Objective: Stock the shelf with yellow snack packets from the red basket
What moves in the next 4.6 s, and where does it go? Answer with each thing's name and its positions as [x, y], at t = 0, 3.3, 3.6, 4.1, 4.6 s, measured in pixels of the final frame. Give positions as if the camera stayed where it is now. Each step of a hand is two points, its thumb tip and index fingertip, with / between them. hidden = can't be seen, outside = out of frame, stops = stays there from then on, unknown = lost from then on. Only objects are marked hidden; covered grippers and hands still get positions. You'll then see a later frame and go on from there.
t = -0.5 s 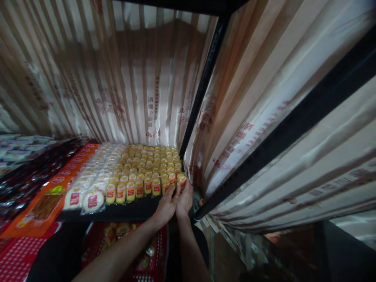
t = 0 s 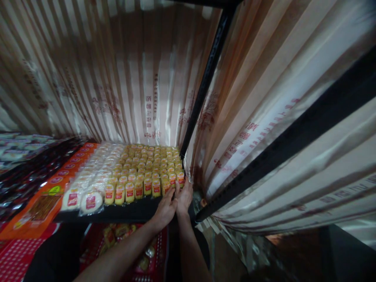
yellow snack packet: hidden hidden [137, 242] [148, 241] [165, 221]
left hand: [175, 199]/[175, 189] [130, 240]/[137, 237] [135, 236]/[139, 234] [147, 233]/[149, 232] [161, 216]/[166, 211]

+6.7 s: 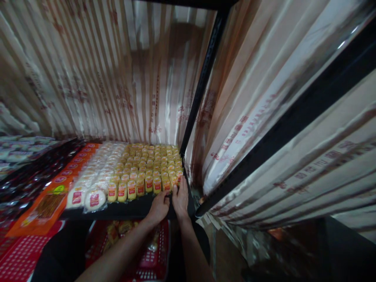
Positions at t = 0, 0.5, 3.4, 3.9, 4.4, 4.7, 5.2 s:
yellow snack packet: hidden hidden hidden [150, 233] [151, 228] [149, 219] [150, 194]

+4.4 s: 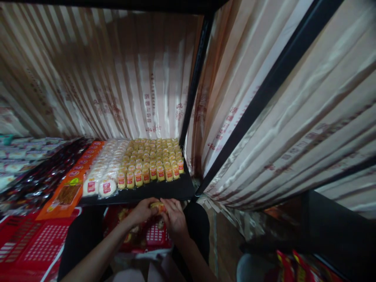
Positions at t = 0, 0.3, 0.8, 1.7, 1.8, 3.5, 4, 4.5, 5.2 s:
yellow snack packet: [159, 208] [156, 200] [155, 180] [154, 176] stops
yellow snack packet: hidden hidden hidden hidden hidden [138, 237] [140, 231] [142, 224] [147, 213]
left hand: [156, 210]/[161, 206] [156, 200]/[159, 195] [151, 184]/[152, 180] [150, 176]/[151, 171] [150, 177]/[151, 172] [141, 222]/[140, 222] unknown
right hand: [164, 212]/[160, 199] [158, 207]/[157, 194] [156, 188]/[157, 178] stops

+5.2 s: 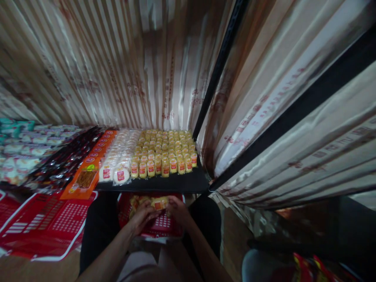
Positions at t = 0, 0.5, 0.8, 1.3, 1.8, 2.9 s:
yellow snack packet: [160, 204] [161, 193] [171, 186] [197, 172] [201, 166] [195, 164]
left hand: [158, 210]/[155, 204] [163, 201]/[162, 199] [172, 195]/[172, 192] [192, 180]/[195, 174] [194, 173]/[196, 168] [189, 173]/[191, 169]
right hand: [167, 205]/[164, 201] [165, 192]/[165, 184] [173, 190]/[173, 181] [199, 176]/[203, 169] [198, 169]/[204, 164] [196, 170]/[198, 162]

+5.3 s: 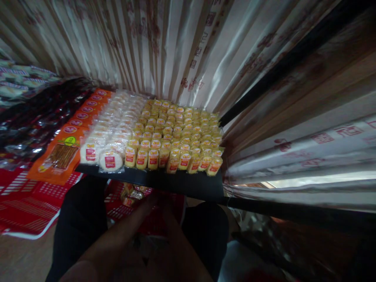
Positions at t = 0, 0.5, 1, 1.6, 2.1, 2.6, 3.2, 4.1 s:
yellow snack packet: hidden [155, 197] [157, 200] [160, 205] [167, 192] [185, 175] [184, 170] [183, 171]

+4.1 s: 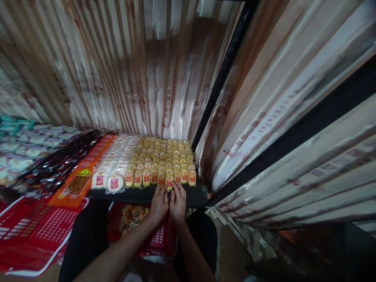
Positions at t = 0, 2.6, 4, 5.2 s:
yellow snack packet: hidden [161, 219] [187, 183] [185, 183]
left hand: [165, 194]/[168, 186] [159, 223]/[161, 222] [184, 191]/[186, 185] [182, 199]/[186, 192]

